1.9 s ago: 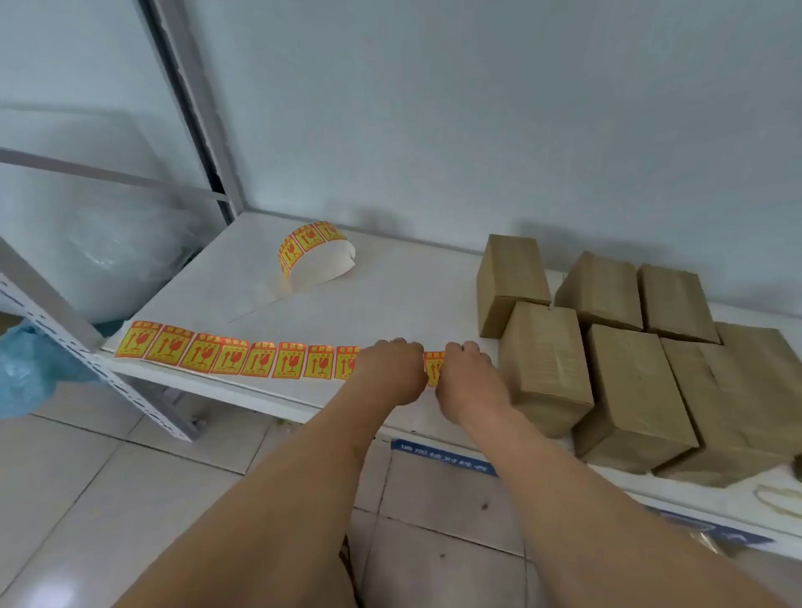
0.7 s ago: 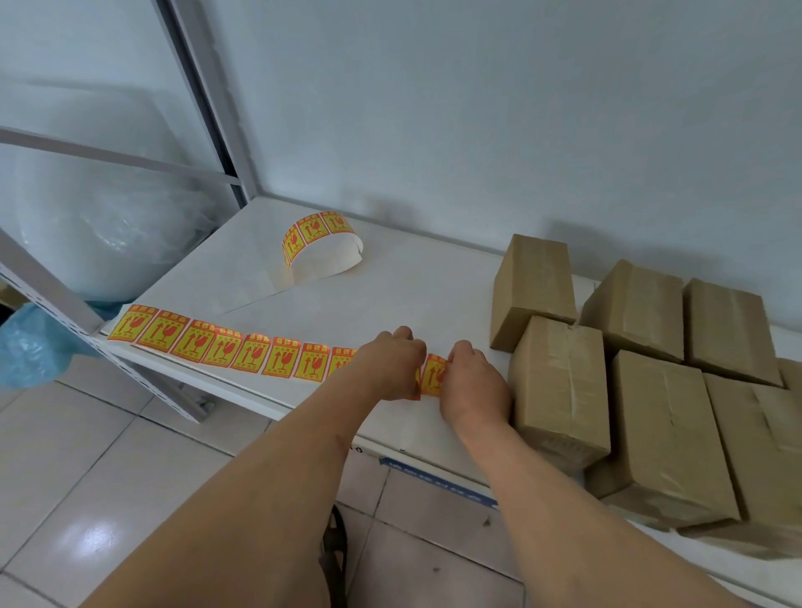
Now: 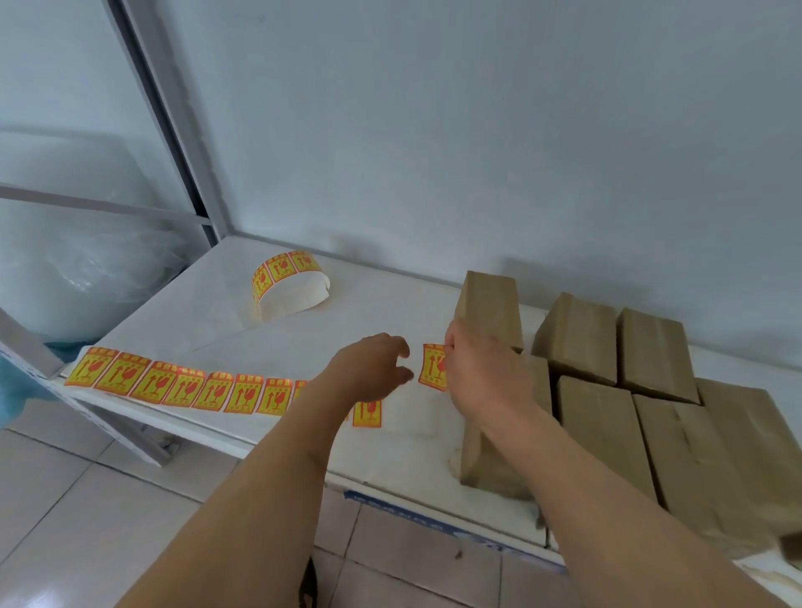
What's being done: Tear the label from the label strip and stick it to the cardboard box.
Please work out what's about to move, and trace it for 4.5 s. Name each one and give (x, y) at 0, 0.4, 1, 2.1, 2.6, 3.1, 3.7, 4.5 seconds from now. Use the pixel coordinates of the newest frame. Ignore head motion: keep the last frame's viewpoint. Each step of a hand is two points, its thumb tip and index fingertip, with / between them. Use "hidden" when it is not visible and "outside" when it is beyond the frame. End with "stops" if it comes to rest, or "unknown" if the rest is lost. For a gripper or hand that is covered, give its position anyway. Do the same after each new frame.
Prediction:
yellow and red fragile label: (435, 366) (497, 307) (499, 291) (492, 294) stops
left hand: (417, 363)/(413, 345) (472, 301)/(472, 294) (485, 323)/(475, 308) (485, 324)/(475, 307) (484, 324)/(473, 307) (484, 325)/(472, 305) (345, 370)/(341, 362) (342, 417)/(348, 387)
right hand: (454, 349)/(454, 345) (514, 280)/(508, 290) (509, 269)/(508, 271) (493, 281)/(494, 272) (485, 290)/(490, 277) (481, 296)/(488, 275) (390, 328)/(392, 320) (383, 401)/(387, 389)

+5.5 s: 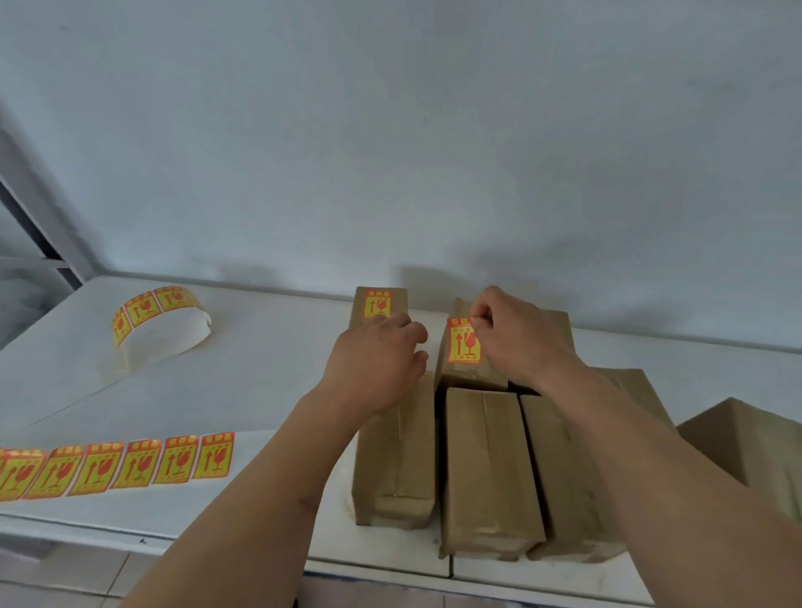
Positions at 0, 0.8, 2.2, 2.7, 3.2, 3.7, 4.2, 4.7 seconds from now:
yellow and red fragile label: (465, 341) (480, 313) (477, 320) stops
left hand: (425, 341)/(426, 329) (461, 343)/(455, 337) (464, 348)/(455, 345) (453, 345)/(448, 336) (296, 366)/(298, 357) (171, 444)/(175, 423) (184, 476)/(191, 440) (186, 477)/(192, 442)
right hand: (475, 312)/(473, 318) (490, 294)/(490, 296) (462, 321)/(469, 302) (461, 322)/(470, 303) (348, 349)/(347, 347) (213, 423)/(226, 410) (214, 450)/(228, 431) (222, 435)/(227, 433)

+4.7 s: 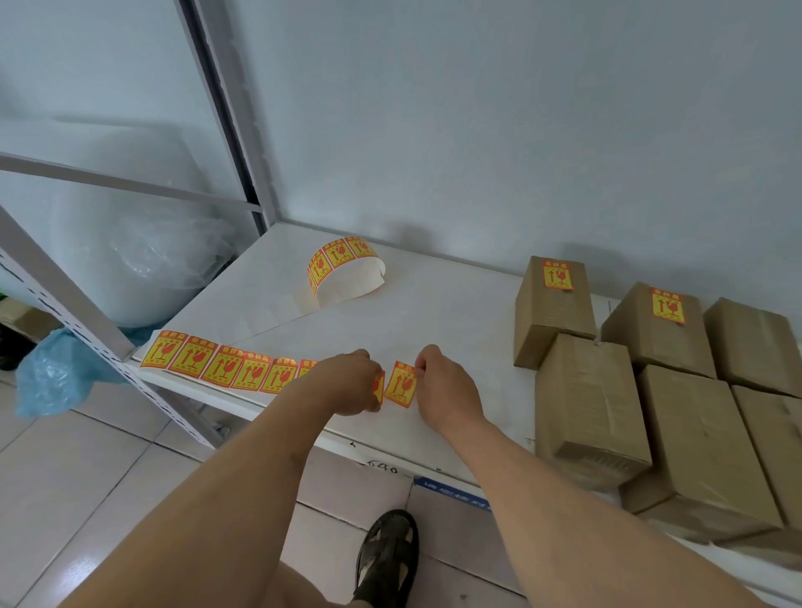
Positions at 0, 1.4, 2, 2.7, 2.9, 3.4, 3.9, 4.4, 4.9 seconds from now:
yellow and red fragile label: (402, 384) (747, 330) (755, 322) (741, 324) stops
left hand: (382, 400)/(378, 373) (740, 347)/(722, 336) (774, 364)/(748, 347) (771, 367)/(751, 350) (772, 367)/(750, 349) (770, 367)/(750, 348) (768, 367)/(750, 346) (758, 359)/(736, 342) (600, 321)/(587, 321)
right hand: (417, 371)/(422, 370) (771, 307)/(762, 304) (778, 301)/(771, 303) (757, 310)/(757, 309) (751, 312)/(755, 306) (745, 318)/(738, 302) (748, 320)/(746, 302) (751, 326)/(751, 310) (656, 313)/(645, 315)

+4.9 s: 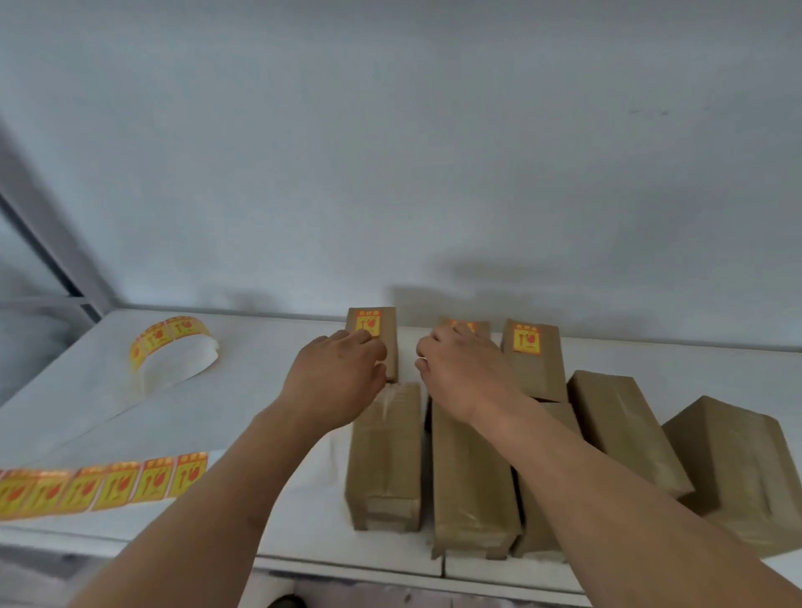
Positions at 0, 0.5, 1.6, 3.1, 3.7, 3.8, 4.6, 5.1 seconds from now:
yellow and red fragile label: (188, 474) (188, 474) (193, 473) (405, 392) (391, 402) stops
left hand: (379, 367)/(374, 367) (209, 418)/(215, 404) (176, 488)/(179, 466) (378, 432)/(373, 408) (386, 454)/(379, 409) (386, 455)/(380, 408) (388, 454)/(383, 408) (386, 454)/(386, 405)
right hand: (423, 351)/(423, 352) (240, 408)/(251, 399) (207, 455)/(209, 451) (409, 371)/(407, 371) (391, 382)/(391, 378) (390, 383)/(391, 379) (391, 390)/(390, 367) (375, 411)/(383, 381)

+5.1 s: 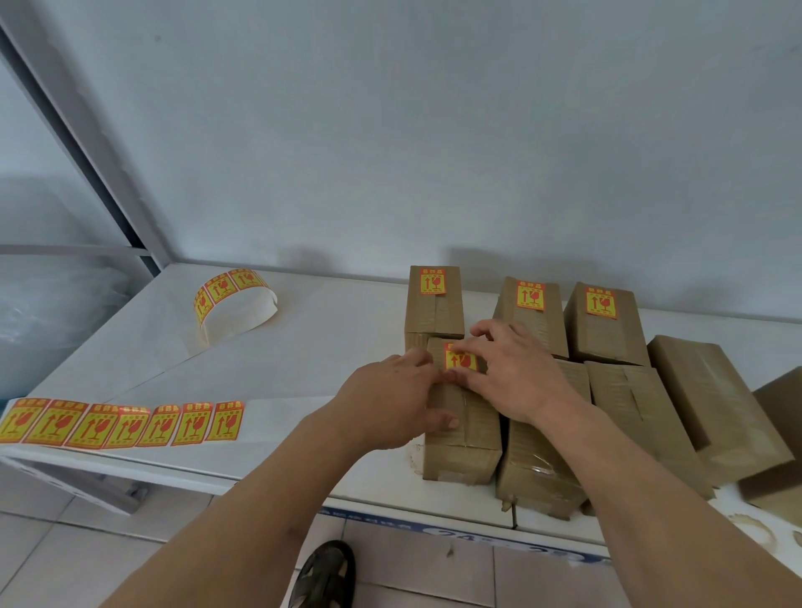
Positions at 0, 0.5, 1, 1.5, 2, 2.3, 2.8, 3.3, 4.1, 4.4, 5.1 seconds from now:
yellow and red fragile label: (226, 421) (226, 421) (226, 421) (226, 421) (225, 421) (223, 418) (296, 386) (479, 383) (588, 374) (578, 387) (570, 388)
left hand: (462, 406)/(458, 359) (461, 408)/(445, 366) (372, 384)/(369, 358) (216, 412)/(217, 396) (210, 428)/(209, 410) (215, 435)/(211, 414) (277, 403)/(281, 377) (440, 398)/(436, 377) (561, 448)/(546, 391) (558, 450)/(539, 395) (555, 451)/(533, 397)
right hand: (446, 365)/(449, 337) (461, 369)/(467, 337) (407, 355)/(404, 347) (243, 397)/(251, 388) (232, 407)/(243, 399) (241, 399)/(245, 397) (323, 357)/(322, 362) (489, 357)/(485, 350) (597, 352)/(594, 353) (583, 364)/(580, 365) (564, 375)/(570, 368)

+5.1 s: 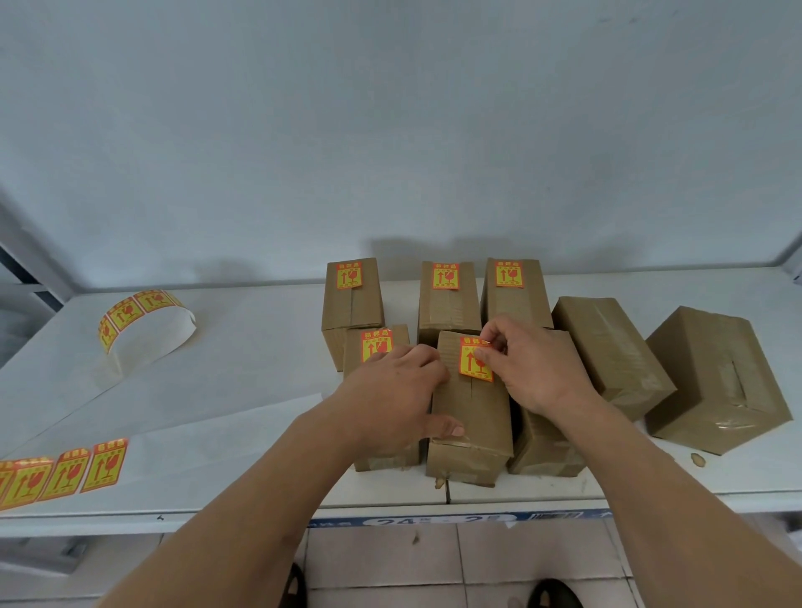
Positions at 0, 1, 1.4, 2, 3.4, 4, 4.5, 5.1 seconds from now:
yellow and red fragile label: (105, 464) (105, 464) (105, 464) hidden (101, 456) (261, 407) (440, 387) (567, 333)
left hand: (466, 421)/(448, 374) (465, 418)/(450, 373) (459, 417)/(444, 374) (205, 423)/(204, 405) (93, 470)/(88, 460) (229, 412)/(231, 387) (420, 385)/(414, 363) (551, 393)/(532, 361)
right hand: (473, 347)/(479, 340) (465, 364)/(469, 331) (472, 363)/(475, 331) (255, 389)/(257, 372) (113, 436)/(124, 428) (272, 377)/(272, 380) (452, 357)/(449, 358) (579, 313)/(578, 310)

